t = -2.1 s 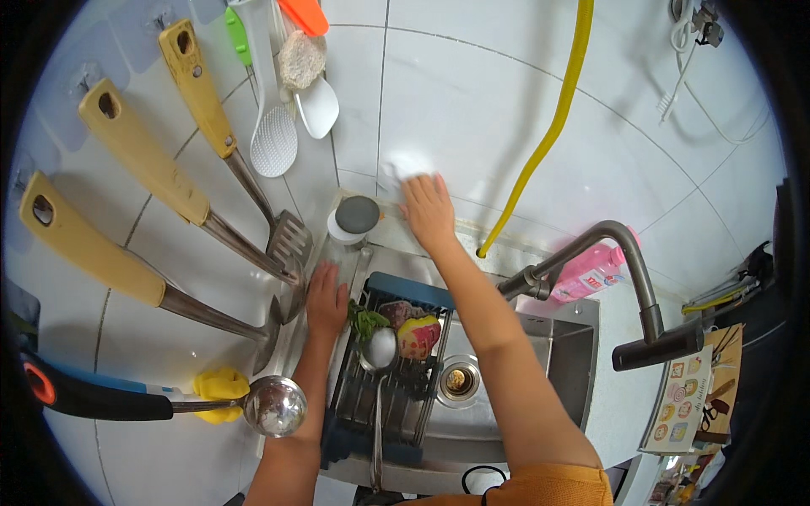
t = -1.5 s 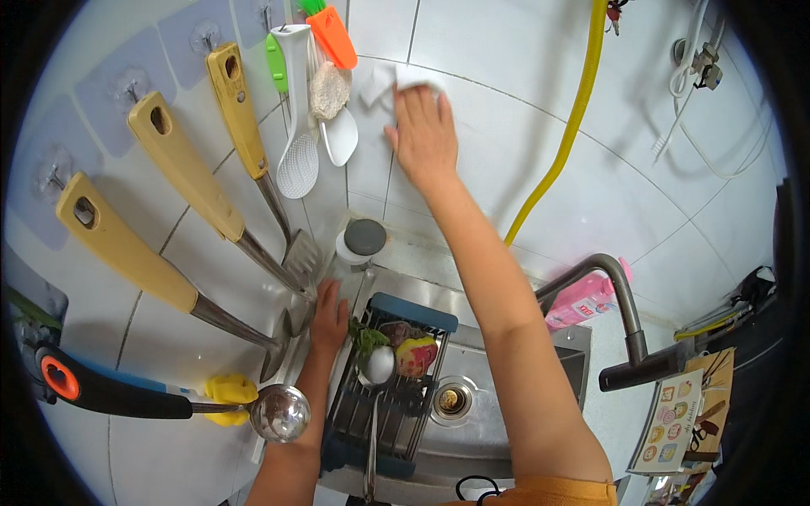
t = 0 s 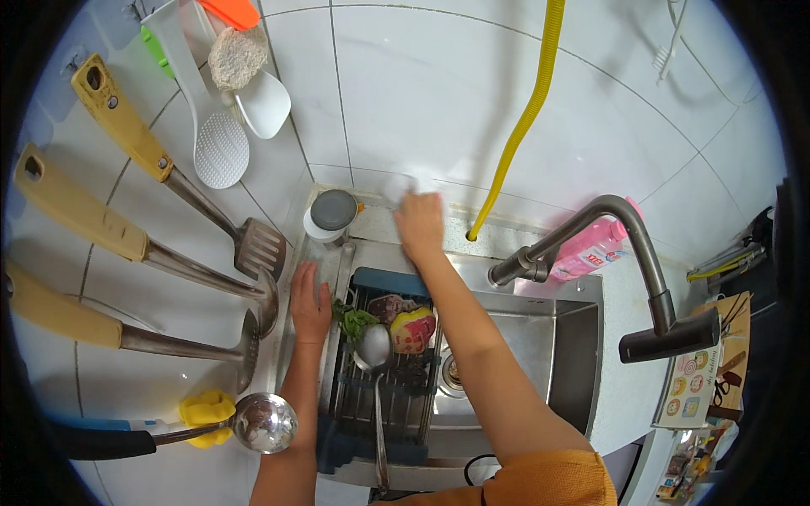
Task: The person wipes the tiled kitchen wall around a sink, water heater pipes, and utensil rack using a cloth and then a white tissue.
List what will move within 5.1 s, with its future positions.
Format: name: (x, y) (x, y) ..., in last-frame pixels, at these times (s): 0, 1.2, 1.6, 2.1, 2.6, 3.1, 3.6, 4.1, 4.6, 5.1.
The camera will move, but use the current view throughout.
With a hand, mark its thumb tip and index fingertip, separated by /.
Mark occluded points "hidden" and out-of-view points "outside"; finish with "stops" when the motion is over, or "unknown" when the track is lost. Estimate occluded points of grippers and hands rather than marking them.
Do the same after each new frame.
white tissue: (402, 190) (397, 170) (410, 227) (444, 165) (410, 161) (422, 161) (434, 169) (421, 175) (421, 174) (430, 177)
right hand: (396, 213)/(410, 196) (396, 195)/(394, 178) (412, 219)/(414, 206) (434, 192)/(436, 169) (403, 199)/(398, 168) (405, 196)/(407, 166) (414, 203)/(420, 174) (407, 212)/(411, 179) (406, 211)/(410, 178) (412, 213)/(418, 180)

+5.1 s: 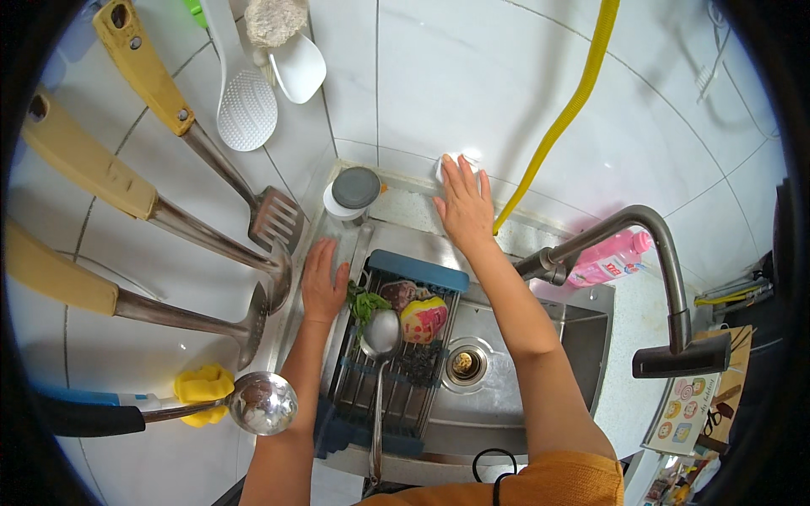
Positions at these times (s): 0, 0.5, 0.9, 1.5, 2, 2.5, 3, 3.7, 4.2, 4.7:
white tissue: (458, 166) (469, 158) (400, 106) (412, 116) (409, 114) (407, 105) (424, 66) (456, 93) (392, 68) (466, 58)
right hand: (436, 200)/(446, 167) (449, 192)/(453, 160) (391, 148)/(382, 113) (405, 157)/(401, 120) (399, 151)/(395, 112) (397, 149)/(396, 112) (411, 109)/(408, 69) (446, 132)/(444, 96) (392, 113)/(377, 78) (438, 104)/(446, 65)

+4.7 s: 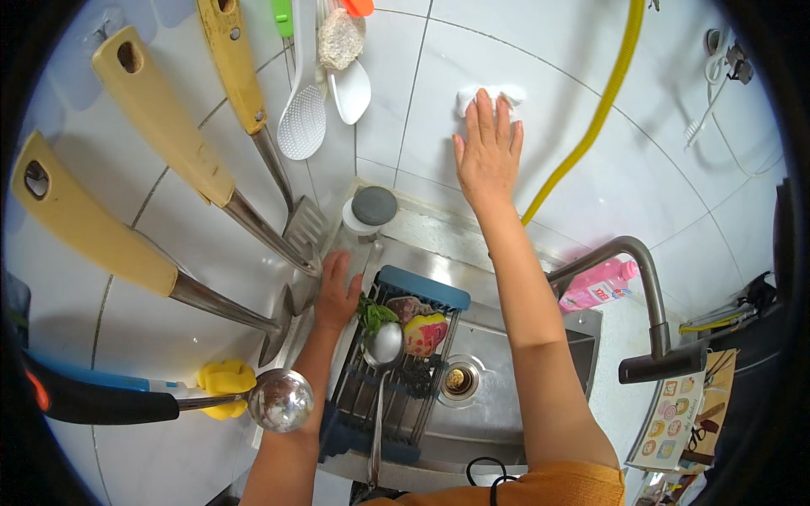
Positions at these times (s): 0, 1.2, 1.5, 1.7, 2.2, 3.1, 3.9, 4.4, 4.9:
white tissue: (490, 100) (490, 123) (476, 132) (503, 104) (543, 104) (434, 60) (432, 105) (417, 79) (503, 152)
right hand: (460, 139)/(472, 104) (466, 161)/(478, 129) (457, 169)/(462, 139) (475, 148)/(483, 114) (502, 134)/(522, 106) (431, 104)/(416, 74) (432, 141)/(418, 115) (409, 118)/(400, 89) (472, 183)/(488, 153)

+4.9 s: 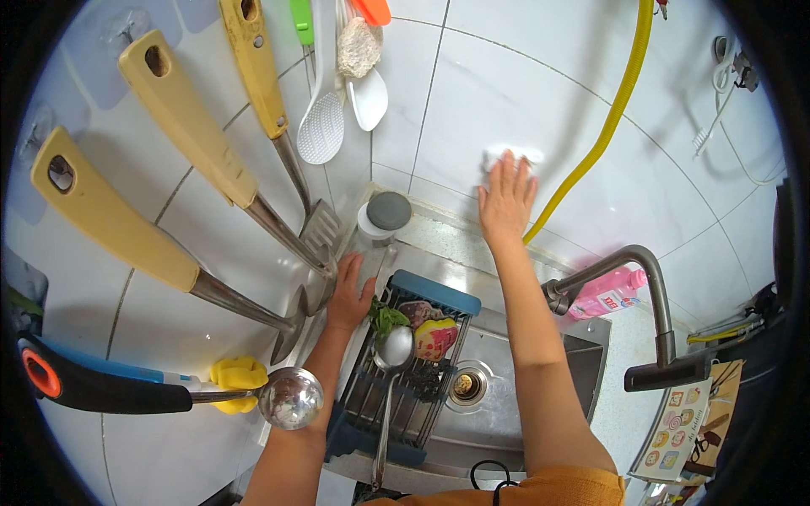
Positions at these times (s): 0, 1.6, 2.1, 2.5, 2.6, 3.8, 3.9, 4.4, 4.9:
white tissue: (511, 158) (496, 227) (497, 218) (486, 227) (489, 226) (398, 216) (392, 228) (389, 247) (431, 271)
clear jar with gray lid: (385, 218) (385, 218) (385, 218) (385, 218) (385, 218) (378, 218) (377, 219) (374, 232) (372, 243)
right hand: (481, 188)/(497, 159) (467, 227)/(505, 225) (464, 226)/(500, 214) (465, 237)/(491, 221) (471, 239)/(496, 225) (401, 213)/(397, 206) (395, 214)/(391, 207) (397, 236)/(393, 227) (438, 251)/(432, 243)

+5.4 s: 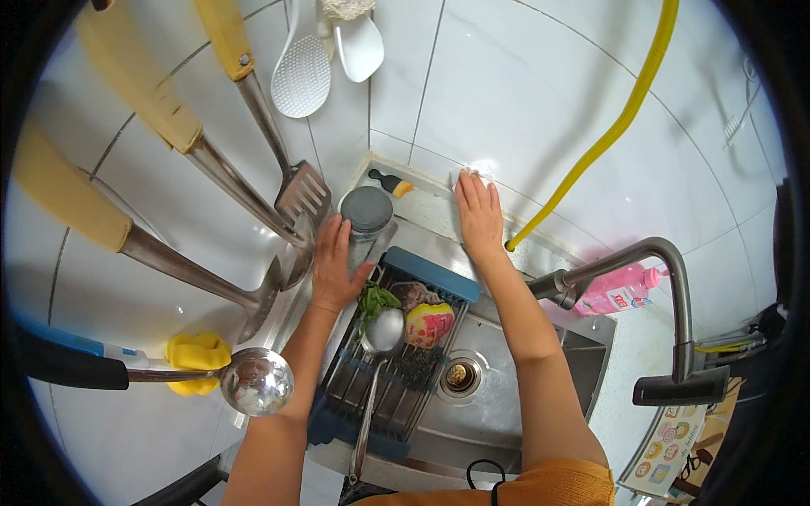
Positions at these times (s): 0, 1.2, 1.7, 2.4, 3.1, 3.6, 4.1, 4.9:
white tissue: (471, 178) (423, 156) (422, 157) (457, 181) (432, 168) (437, 176) (435, 173) (441, 127)
right hand: (465, 204)/(463, 181) (429, 191)/(419, 163) (426, 196)/(420, 168) (455, 200)/(452, 186) (448, 197)/(441, 175) (446, 206)/(444, 183) (441, 205)/(440, 180) (434, 171)/(438, 134)

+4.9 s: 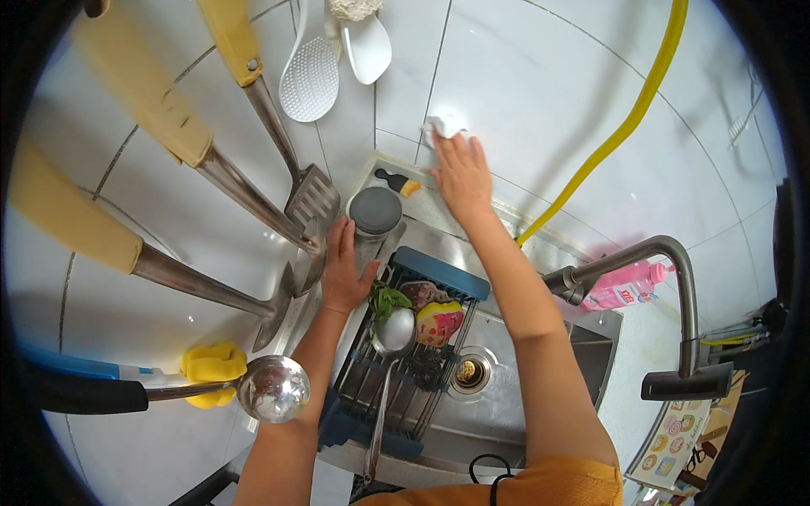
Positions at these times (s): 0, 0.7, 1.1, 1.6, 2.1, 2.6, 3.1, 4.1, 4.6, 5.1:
white tissue: (445, 125) (442, 138) (430, 71) (443, 166) (411, 153) (502, 198) (469, 171) (479, 201) (473, 201) (472, 199)
right hand: (440, 170)/(443, 132) (440, 178)/(439, 143) (418, 124)/(415, 81) (452, 197)/(442, 171) (424, 184)/(415, 157) (484, 231)/(496, 202) (440, 204)/(457, 173) (503, 196)/(510, 199) (496, 194)/(499, 196) (498, 190)/(500, 194)

